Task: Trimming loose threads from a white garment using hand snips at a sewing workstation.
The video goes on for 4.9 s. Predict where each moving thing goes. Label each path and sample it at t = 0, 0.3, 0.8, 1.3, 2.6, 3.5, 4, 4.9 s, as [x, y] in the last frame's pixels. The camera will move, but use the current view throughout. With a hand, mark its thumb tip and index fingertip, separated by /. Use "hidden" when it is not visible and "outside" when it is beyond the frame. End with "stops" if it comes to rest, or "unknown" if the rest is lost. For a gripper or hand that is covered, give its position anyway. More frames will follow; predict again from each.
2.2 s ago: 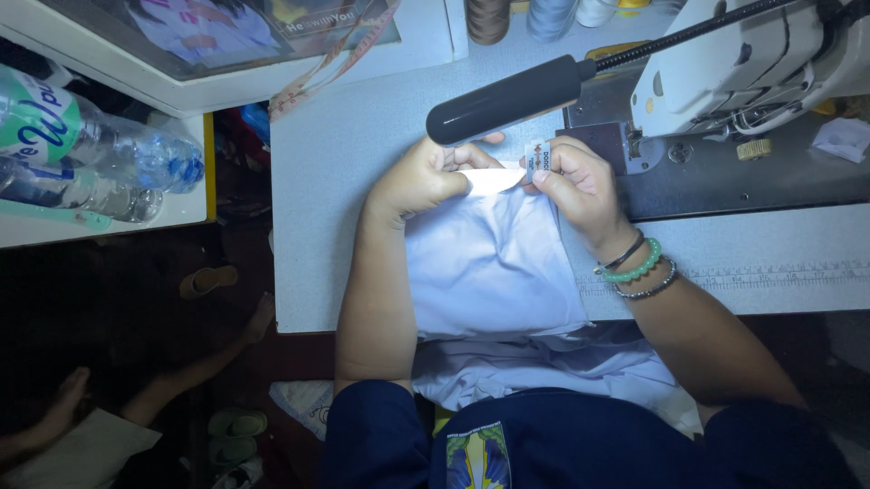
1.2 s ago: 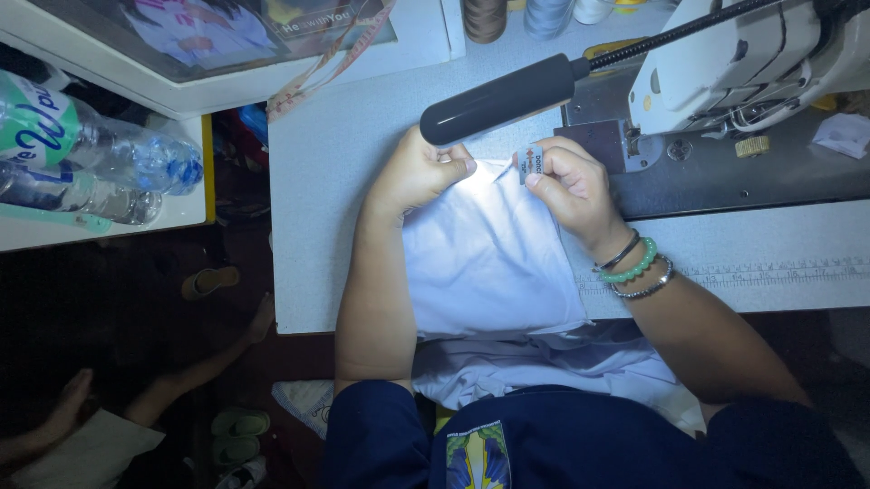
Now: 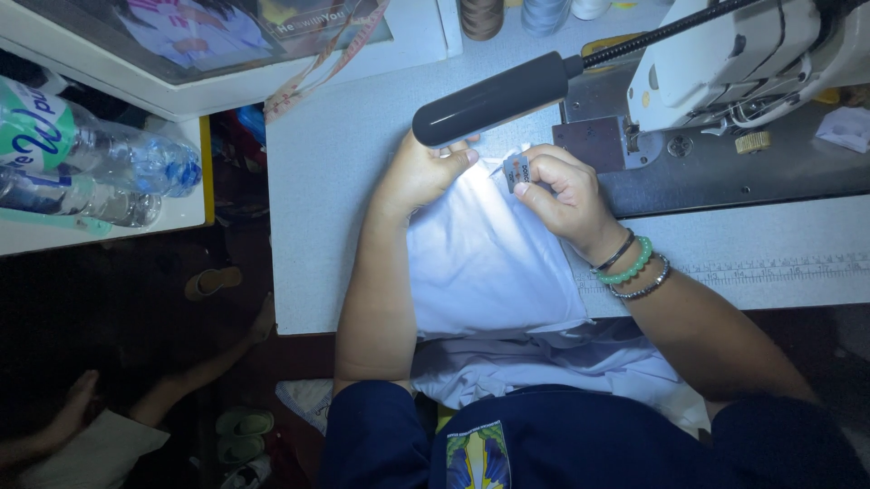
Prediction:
razor blade: [515, 171] [515, 173] [515, 173] [514, 174] [513, 174] [519, 165] [552, 134] [522, 165]
left hand: [473, 151]/[475, 146] [473, 151]/[479, 142] [475, 147]/[481, 139] [480, 128]/[479, 123] [483, 121]/[481, 120] [488, 160]/[479, 141] [466, 155]/[473, 147] [463, 150]/[471, 147]
right hand: [517, 182]/[529, 197] [517, 182]/[529, 198] [516, 182]/[531, 198] [515, 180]/[531, 198] [516, 182]/[527, 197] [519, 172]/[535, 192] [545, 150]/[546, 173] [519, 178]/[520, 198]

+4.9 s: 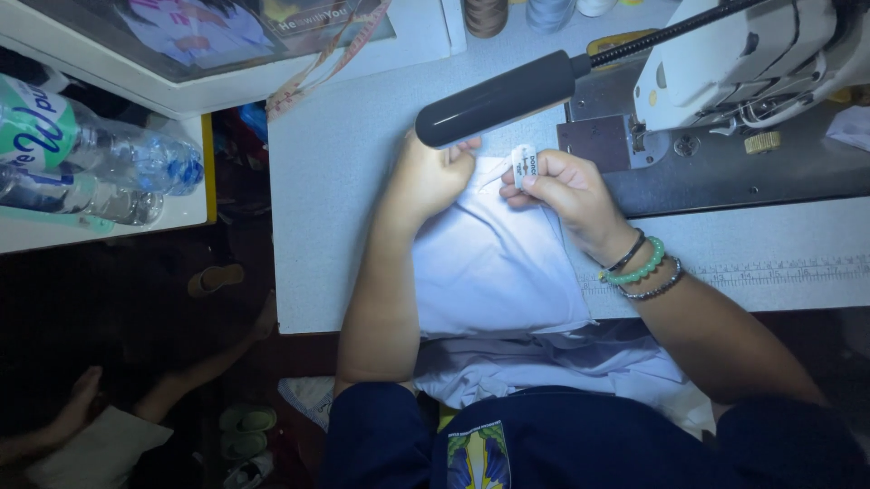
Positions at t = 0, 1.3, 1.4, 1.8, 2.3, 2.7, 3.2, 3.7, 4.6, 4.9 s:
razor blade: [525, 164] [502, 178] [498, 180] [493, 193] [493, 195] [494, 196] [497, 194] [497, 192] stops
left hand: [465, 148]/[473, 145] [460, 171]/[476, 170] [461, 172]/[478, 166] [462, 177]/[481, 168] [463, 182]/[480, 173] [464, 181]/[481, 173] [465, 182]/[481, 174] [466, 178]/[482, 168] [476, 167]/[489, 156] [475, 167]/[487, 151]
right hand: [521, 177]/[523, 198] [503, 190]/[518, 205] [501, 190]/[515, 205] [502, 196]/[515, 213] [506, 199]/[517, 219] [507, 198]/[516, 219] [506, 197]/[517, 215] [505, 197]/[518, 213] [511, 187]/[522, 206] [506, 189]/[520, 207]

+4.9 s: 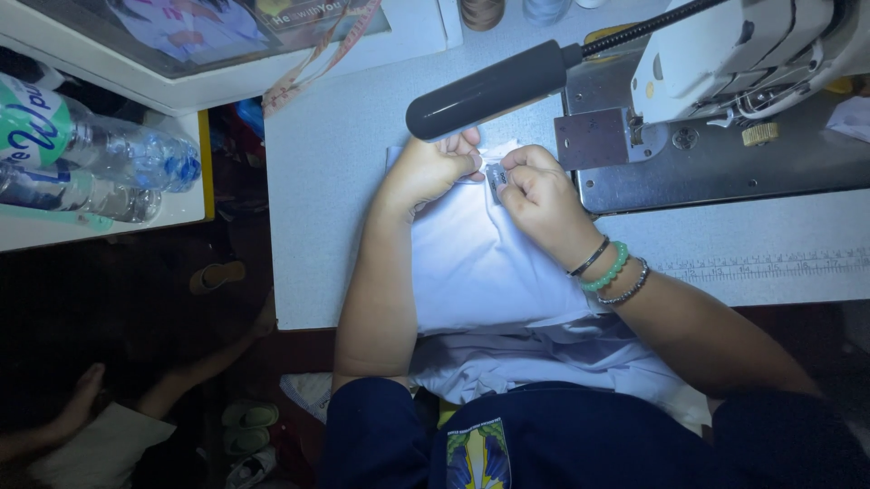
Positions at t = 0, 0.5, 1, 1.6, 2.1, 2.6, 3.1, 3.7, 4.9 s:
white garment: [489, 250] [488, 248] [497, 250] [503, 263] [503, 259] [500, 255] [497, 265] stops
razor blade: [496, 181] [517, 177] [718, 232] outside hidden hidden hidden hidden hidden
left hand: [473, 163]/[485, 147] [466, 148]/[475, 133] [512, 167]/[513, 160] [527, 164]/[520, 165] [523, 150]/[522, 148] [512, 157]/[533, 147] [505, 170]/[516, 153] [510, 181]/[512, 183] [508, 150]/[519, 134]
right hand: [504, 184]/[518, 203] [522, 182]/[539, 197] [743, 244]/[754, 256] outside outside [731, 187]/[724, 186] [529, 170]/[533, 165] [547, 162]/[547, 163] [521, 188]/[520, 183]

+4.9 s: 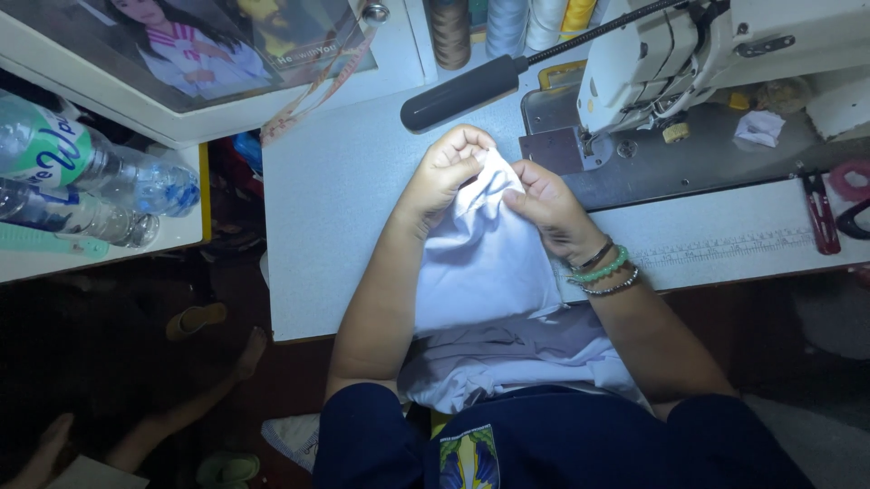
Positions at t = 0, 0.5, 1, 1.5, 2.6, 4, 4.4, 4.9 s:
white garment: [483, 258] [460, 279] [469, 280] [483, 275] [482, 280] [477, 302] [484, 302] [495, 310]
razor blade: hidden hidden hidden hidden hidden [502, 265] [519, 279] [520, 287]
left hand: [487, 158]/[495, 144] [469, 198]/[495, 197] [472, 215]/[487, 198] [466, 218]/[485, 200] [467, 226]/[486, 210] [475, 259]/[476, 262] [473, 265]/[475, 274] [499, 277]/[501, 283]
right hand: [500, 189]/[499, 186] [503, 255]/[486, 242] [521, 271]/[509, 251] [773, 141]/[785, 130] [785, 145]/[798, 115] [495, 266]/[505, 281] [510, 279]/[514, 295] [518, 289]/[533, 311]

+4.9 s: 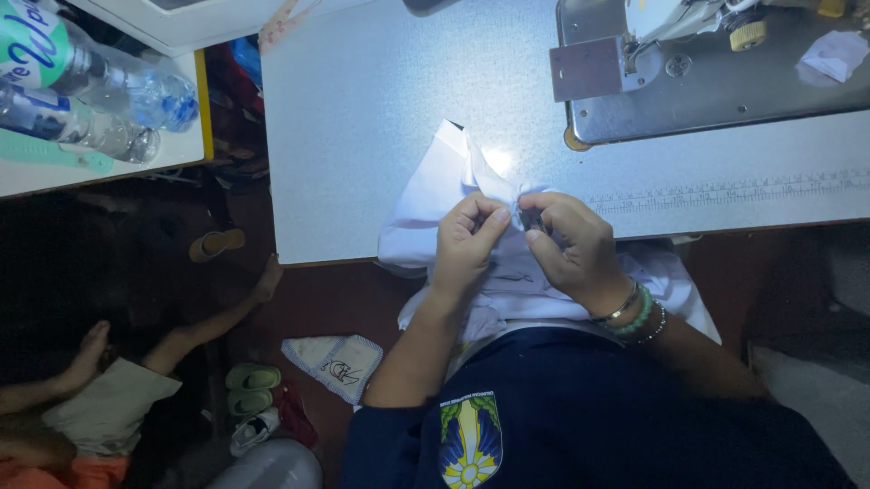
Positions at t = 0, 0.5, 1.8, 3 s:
white garment: [500, 242] [506, 247] [523, 247] [526, 252]
razor blade: [530, 217] [529, 219] [590, 225] [556, 231]
left hand: [508, 205]/[509, 213] [511, 207]/[512, 211] [503, 215]/[507, 223] [529, 220]/[528, 235]
right hand: [528, 220]/[542, 244] [531, 222]/[547, 246] [581, 228]/[591, 243] [550, 237]/[564, 252]

